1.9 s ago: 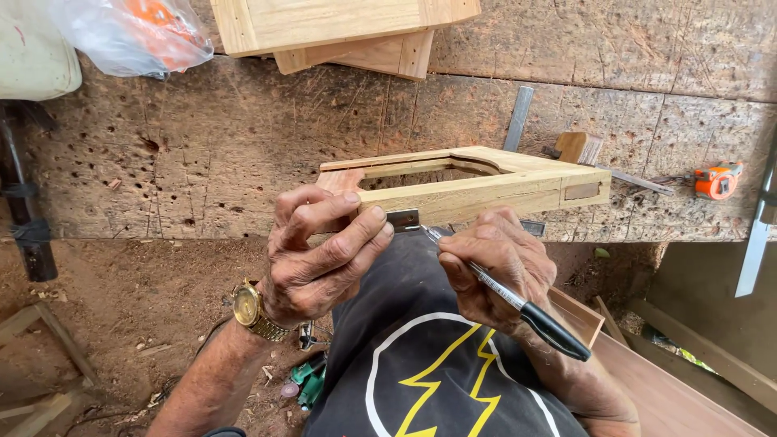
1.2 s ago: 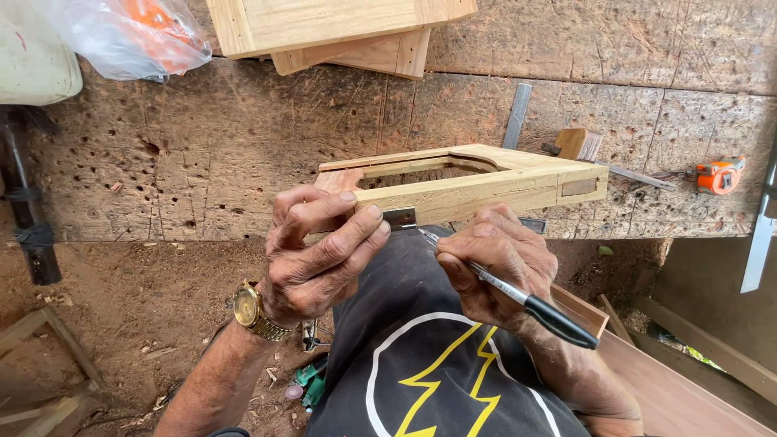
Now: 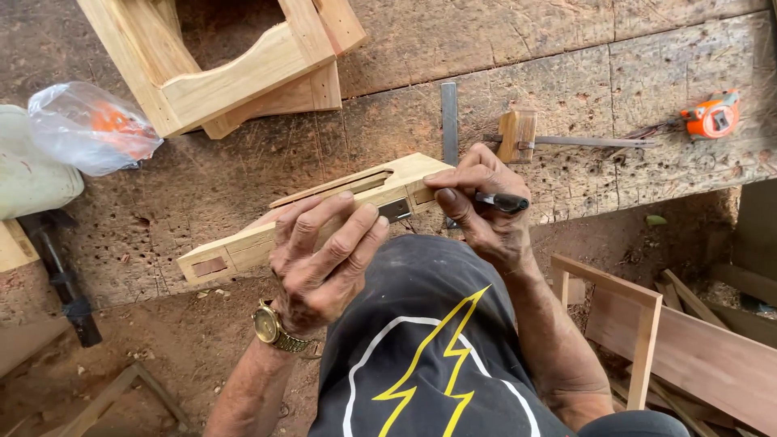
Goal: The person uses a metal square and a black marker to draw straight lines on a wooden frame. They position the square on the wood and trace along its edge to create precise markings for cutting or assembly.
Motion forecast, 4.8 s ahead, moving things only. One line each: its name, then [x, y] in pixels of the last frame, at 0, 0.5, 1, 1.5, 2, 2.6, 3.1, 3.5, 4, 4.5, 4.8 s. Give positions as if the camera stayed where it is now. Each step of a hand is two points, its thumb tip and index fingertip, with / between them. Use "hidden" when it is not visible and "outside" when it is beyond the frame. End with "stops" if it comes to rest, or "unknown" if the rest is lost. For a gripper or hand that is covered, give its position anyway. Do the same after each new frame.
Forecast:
light wooden door frame being marked: [322, 216] [325, 209] [319, 211] [314, 213] [312, 212] [302, 219] [305, 218] [302, 220] [309, 218] [318, 223] [314, 221]
pen with black cap: [492, 199] [493, 199] [492, 210] [490, 201] [488, 200] [403, 286] [396, 284] [391, 282] [144, 353] [287, 299] [290, 289]
small dark metal hinge: [391, 211] [391, 208] [389, 209] [387, 209] [385, 208] [377, 210] [367, 216] [361, 221] [364, 220] [375, 226] [371, 223]
left hand: [369, 235]/[387, 221] [370, 226]/[384, 220] [368, 231]/[382, 220] [363, 239]/[378, 221] [365, 239]/[376, 221] [359, 238]/[369, 219] [353, 241]/[354, 225] [415, 291]/[382, 247] [158, 374]/[219, 317] [329, 281]/[291, 254] [341, 269]/[309, 257]
right hand: [433, 194]/[434, 178] [429, 197]/[431, 179] [426, 197]/[430, 181] [428, 195]/[436, 182] [426, 194]/[433, 180] [396, 230]/[373, 225] [398, 237]/[374, 223] [400, 245]/[373, 225] [409, 223]/[377, 224] [415, 233]/[386, 228] [414, 234]/[381, 226]

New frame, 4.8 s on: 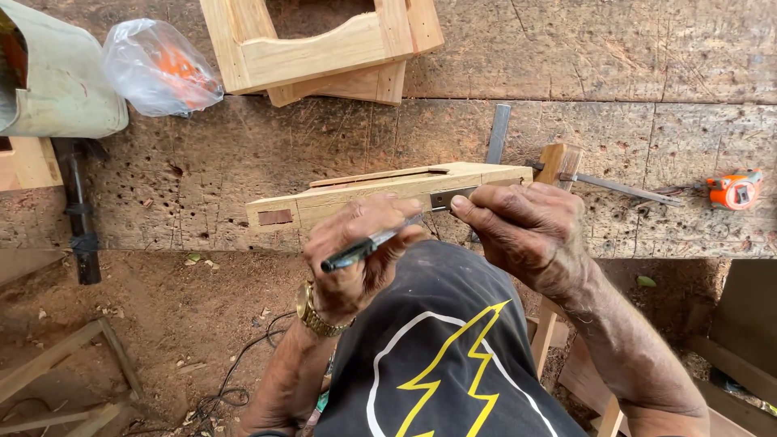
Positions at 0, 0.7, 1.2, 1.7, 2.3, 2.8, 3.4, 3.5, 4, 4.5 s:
light wooden door frame being marked: [388, 192] [384, 188] [382, 186] [380, 188] [384, 181] [402, 179] [399, 184] [390, 182] [437, 200] [437, 200]
pen with black cap: [374, 242] [378, 232] [376, 231] [377, 231] [307, 138] [324, 135] [328, 118] [311, 113] [504, 272] [709, 307]
small dark metal hinge: [453, 199] [449, 197] [448, 196] [446, 197] [606, 103] [502, 141] stops
metal try square with black handle: [495, 148] [495, 148] [495, 148] [495, 148] [495, 148] [494, 181] [501, 181] [530, 185] [485, 141] [394, 147]
left hand: [424, 233]/[398, 215] [426, 222]/[400, 210] [423, 221]/[400, 208] [421, 224]/[398, 211] [348, 148]/[342, 151] [361, 139]/[357, 139] [356, 124]/[365, 127] [340, 122]/[353, 121] [464, 290]/[458, 223] [453, 308]/[435, 248]
right hand: [478, 222]/[456, 206] [471, 220]/[451, 206] [467, 218]/[448, 203] [469, 213]/[447, 205] [575, 125]/[577, 131] [492, 184]/[511, 174] [510, 234]/[511, 223] [545, 236]/[547, 232] [490, 302]/[483, 271] [689, 319]/[641, 290]

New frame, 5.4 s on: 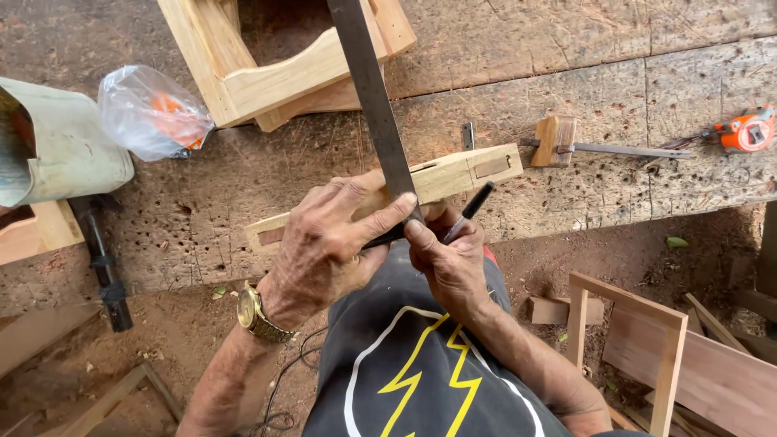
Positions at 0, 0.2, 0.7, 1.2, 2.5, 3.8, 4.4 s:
light wooden door frame being marked: [386, 198] [383, 194] [379, 190] [363, 191] [314, 217] [210, 269] [216, 268]
pen with black cap: [461, 221] [460, 223] [461, 218] [531, 260] [536, 259] [299, 241] [308, 253]
metal try square with black handle: [386, 140] [382, 133] [380, 132] [372, 135] [337, 136] [190, 222] [195, 215]
left hand: [378, 245]/[408, 196] [380, 244]/[409, 196] [382, 244]/[408, 193] [373, 238]/[400, 195] [371, 231]/[380, 199] [303, 244]/[313, 229] [306, 249]/[317, 234]
right hand: [414, 227]/[414, 220] [411, 227]/[416, 221] [412, 226]/[417, 219] [508, 267]/[464, 246] [502, 219]/[479, 213] [316, 258]/[262, 226] [315, 268]/[269, 234]

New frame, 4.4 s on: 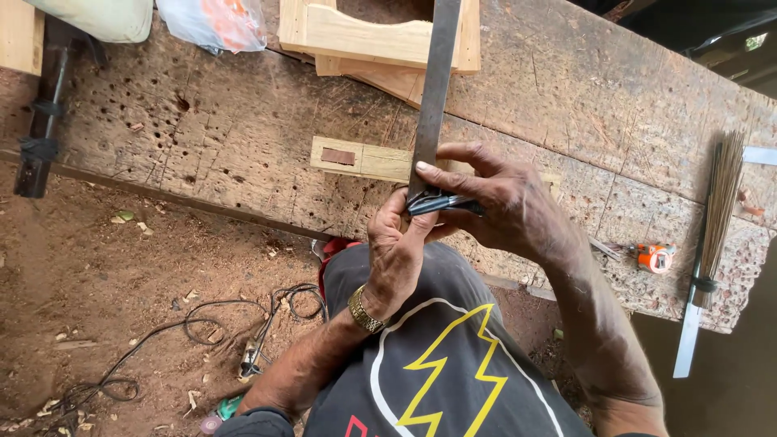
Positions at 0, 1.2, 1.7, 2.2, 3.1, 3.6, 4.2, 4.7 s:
light wooden door frame being marked: [435, 171] [443, 172] [450, 178] [467, 177] [472, 181] [470, 181] [469, 178] [451, 161]
pen with black cap: [444, 203] [436, 220] [436, 226] [356, 149] [406, 217] [419, 209] [284, 190] [308, 136]
metal try square with black handle: [431, 112] [438, 114] [446, 113] [456, 117] [466, 118] [463, 127] [463, 125] [453, 122]
left hand: [430, 200]/[438, 191] [437, 206]/[444, 194] [449, 231]/[441, 205] [347, 166]/[372, 137] [445, 206]/[423, 196] [449, 199]/[426, 190] [326, 192]/[320, 177] [332, 159]/[309, 152]
right hand: [436, 220]/[421, 168] [448, 230]/[421, 177] [455, 226]/[426, 175] [460, 231]/[433, 177] [474, 235]/[441, 180] [473, 232]/[442, 174] [474, 224]/[447, 180] [485, 188]/[490, 162]

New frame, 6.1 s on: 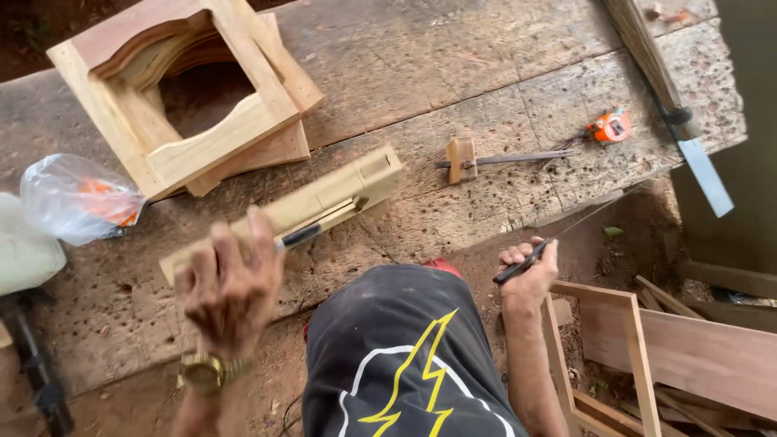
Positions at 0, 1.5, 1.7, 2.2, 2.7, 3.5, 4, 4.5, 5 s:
light wooden door frame being marked: [291, 218] [367, 227] [367, 227] [367, 227] [367, 227] [367, 227] [367, 227] [367, 227] [367, 197]
pen with black cap: [289, 240] [370, 205] [380, 206] [454, 167] [382, 166] [379, 171] [379, 171] [378, 170] [403, 163]
metal try square with black handle: [559, 234] [403, 211] [398, 206] [365, 184] [364, 175] stops
left hand: [282, 238]/[246, 214] [361, 214]/[357, 192] [353, 213]/[355, 179] [346, 183]/[340, 163] [346, 181]/[349, 155] [341, 183]/[348, 159] [340, 182]/[348, 158] [340, 180]/[349, 157] [357, 184]/[341, 159]
right hand: [563, 241]/[540, 240] [377, 213]/[366, 214] [383, 204]/[371, 209] [458, 160]/[448, 177] [367, 163]/[373, 161] [368, 170]/[375, 163] [368, 170]/[375, 165] [368, 168]/[376, 164] [394, 167]/[396, 154]

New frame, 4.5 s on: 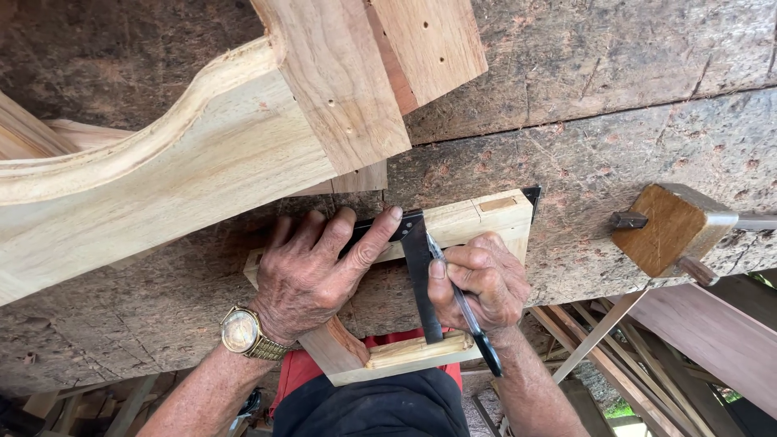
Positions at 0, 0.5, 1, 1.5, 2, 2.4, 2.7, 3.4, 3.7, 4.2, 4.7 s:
light wooden door frame being marked: [396, 284] [413, 280] [458, 259] [498, 248] [510, 251] stops
pen with black cap: [463, 303] [520, 286] [563, 276] [606, 261] [766, 242] [775, 338] [507, 299] [511, 290] [512, 290] [575, 289] [168, 293]
metal try square with black handle: [419, 265] [424, 263] [422, 300] [423, 292] [460, 257] [457, 252] [454, 248] [454, 243] [456, 244] [454, 252] [279, 349]
wooden marking gauge: [674, 231] [674, 231] [674, 231] [674, 231] [731, 185] outside stops
left hand: [368, 258]/[397, 213] [402, 264]/[374, 208] [406, 285]/[363, 222] [381, 262]/[359, 234] [416, 223]/[413, 189] [421, 221]/[417, 191] [422, 222]/[416, 192] [424, 220]/[415, 191] [424, 221]/[415, 191] [418, 223]/[405, 195] [203, 336]/[165, 336]
right hand: [435, 257]/[459, 277] [492, 263]/[511, 257] [534, 234]/[556, 232] [576, 227]/[600, 221] [747, 184]/outside outside [475, 247]/[496, 256] [470, 236]/[498, 252] [471, 236]/[500, 253] [551, 260]/[537, 254] [94, 277]/[144, 142]

